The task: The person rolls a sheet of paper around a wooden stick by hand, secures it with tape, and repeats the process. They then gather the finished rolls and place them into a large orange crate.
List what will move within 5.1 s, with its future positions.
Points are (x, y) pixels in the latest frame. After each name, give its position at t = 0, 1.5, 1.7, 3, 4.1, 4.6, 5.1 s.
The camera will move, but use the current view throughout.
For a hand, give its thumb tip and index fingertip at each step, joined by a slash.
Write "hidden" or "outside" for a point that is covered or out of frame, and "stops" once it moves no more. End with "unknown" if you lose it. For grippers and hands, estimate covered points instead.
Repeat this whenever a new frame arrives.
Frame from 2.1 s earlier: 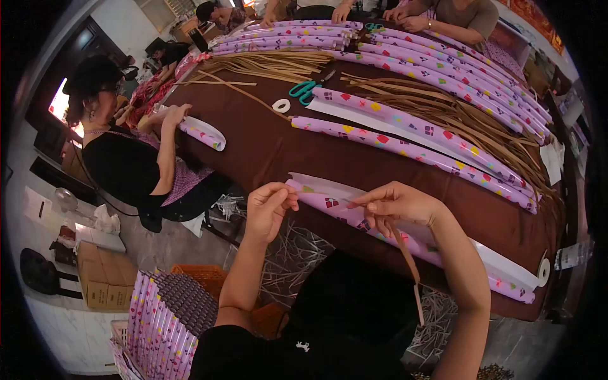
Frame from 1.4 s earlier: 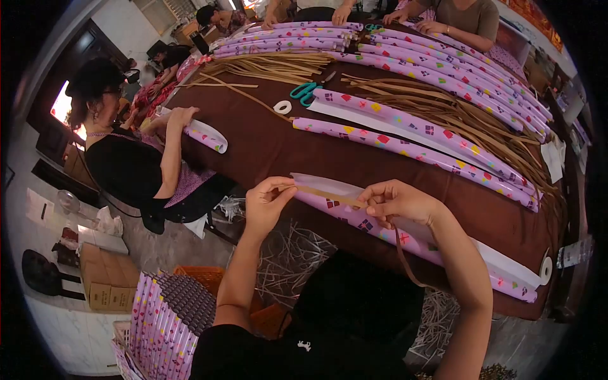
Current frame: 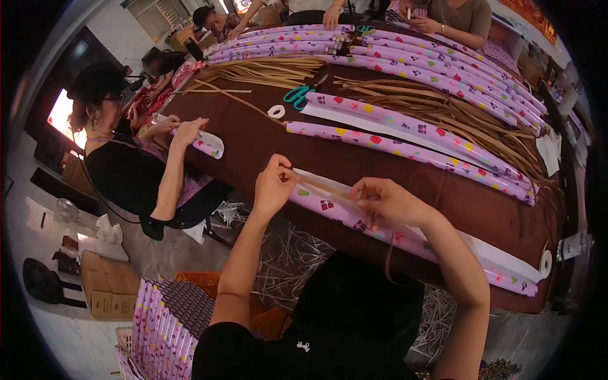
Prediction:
left hand: (296, 177)/(287, 167) (294, 171)/(289, 161) (295, 170)/(289, 160) (296, 171)/(291, 159) (342, 203)/(343, 191) (347, 209)/(348, 193) (347, 209)/(348, 195)

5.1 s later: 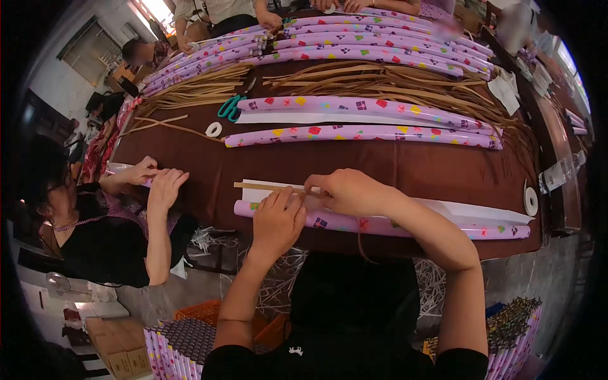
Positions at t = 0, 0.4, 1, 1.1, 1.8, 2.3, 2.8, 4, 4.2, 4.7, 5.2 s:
purple gift-patterned wrapping paper: (376, 223) (373, 223) (381, 222) (382, 221) (383, 220) (382, 221) (387, 220) (431, 230) stops
long brown strip: (361, 202) (363, 204) (387, 203) (388, 203) (385, 200) (384, 199) (387, 200) (417, 207) stops
left hand: (302, 210)/(300, 195) (303, 211)/(302, 194) (302, 210)/(305, 193) (302, 210)/(305, 193) (303, 211)/(306, 193) (359, 220)/(348, 199) (400, 227)/(392, 204) (381, 229)/(381, 206) stops
right hand: (318, 202)/(310, 190) (342, 206)/(342, 192) (407, 205)/(421, 189) (406, 203)/(420, 188) (406, 201)/(420, 185) (406, 202)/(420, 184) (406, 200)/(420, 184) (522, 218)/(521, 218) (518, 216)/(518, 216) (513, 214)/(516, 216) (531, 214)/(540, 209)

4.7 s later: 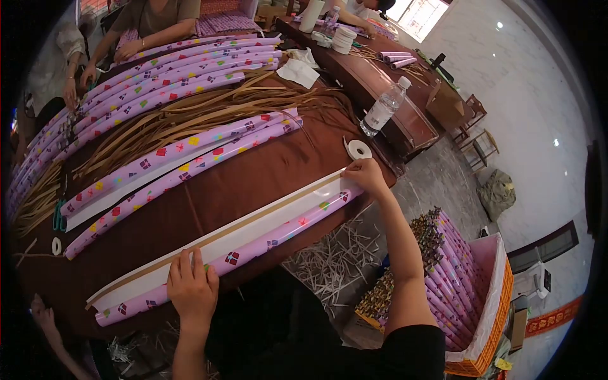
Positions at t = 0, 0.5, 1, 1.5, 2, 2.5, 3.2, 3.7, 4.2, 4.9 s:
purple gift-patterned wrapping paper: (257, 241) (253, 242) (235, 251) (186, 272) (178, 258) (178, 260) (180, 275) (176, 284) (216, 264) (255, 233)
long brown strip: (247, 220) (245, 222) (213, 231) (213, 231) (213, 231) (191, 224) hidden hidden hidden hidden
left hand: (208, 269)/(195, 251) (208, 269)/(194, 251) (211, 268)/(194, 250) (214, 283)/(196, 263) (202, 269)/(188, 254) (208, 274)/(190, 252) (209, 287)/(205, 274) (204, 281)/(195, 262) (193, 278)/(193, 255) (190, 275)/(198, 250)
right hand: (344, 174)/(349, 173) (362, 163)/(370, 153) (256, 245)/(260, 227) (244, 260)/(234, 243) (240, 245)/(232, 225) (226, 236)/(217, 214) (239, 251)/(222, 244) (244, 262)/(216, 254) (244, 266)/(217, 248) (232, 262)/(219, 241)

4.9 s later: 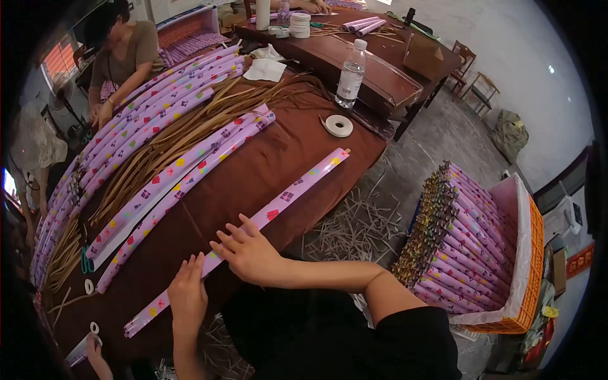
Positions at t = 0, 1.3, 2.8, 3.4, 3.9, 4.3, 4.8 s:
purple gift-patterned wrapping paper: (247, 228) (249, 232) (229, 243) stops
right hand: (231, 259)/(214, 242) (351, 154)/(350, 158) (350, 157)/(356, 144) (316, 183)/(307, 177) (312, 200)/(304, 178) (322, 194)/(324, 163) (214, 288)/(192, 251)

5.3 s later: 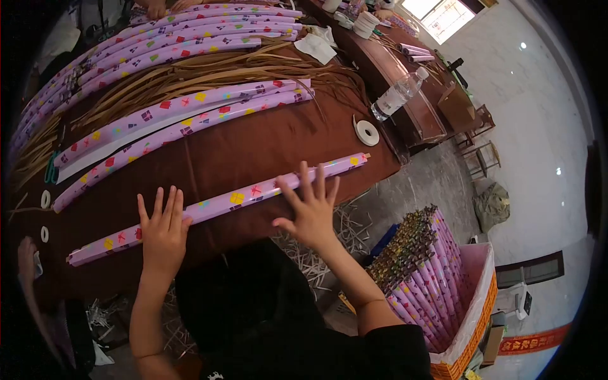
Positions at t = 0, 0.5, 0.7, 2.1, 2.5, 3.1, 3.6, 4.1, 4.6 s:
purple gift-patterned wrapping paper: (223, 203) (225, 203) (225, 203) (174, 223) (175, 220) (185, 213) (211, 205) (218, 199) (203, 208)
right hand: (270, 222)/(279, 178) (338, 172)/(371, 157) (234, 228)/(246, 178) (282, 173)/(284, 158) (281, 171)/(284, 157) (246, 170)/(263, 138) (182, 233)/(187, 189) (365, 160)/(388, 145) (323, 186)/(326, 156)

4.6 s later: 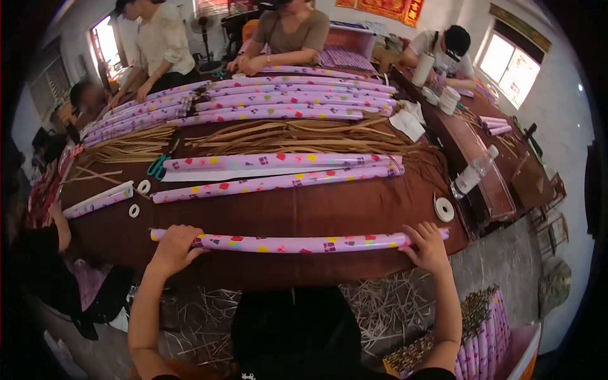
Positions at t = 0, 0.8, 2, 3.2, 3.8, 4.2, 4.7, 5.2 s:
purple gift-patterned wrapping paper: (300, 245) (268, 206) (295, 201) (276, 202) (254, 207) (239, 243) (254, 234) (269, 235)
purple gift-patterned paper roll: (280, 181) (280, 181) (280, 181) (283, 182) (268, 190) (267, 224) (282, 212) (292, 212)
left hand: (202, 252)/(200, 233) (228, 222)/(223, 198) (237, 197)/(227, 181) (235, 194)/(221, 179) (236, 237)/(249, 232) (243, 241)/(248, 228) (258, 246)/(263, 223) (277, 248)/(275, 219)
right hand: (399, 250)/(406, 225) (360, 202)/(360, 176) (315, 209)/(318, 176) (368, 190)/(370, 171) (362, 220)/(362, 183) (373, 293)/(375, 270) (354, 322)/(351, 319) (356, 324)/(356, 314)

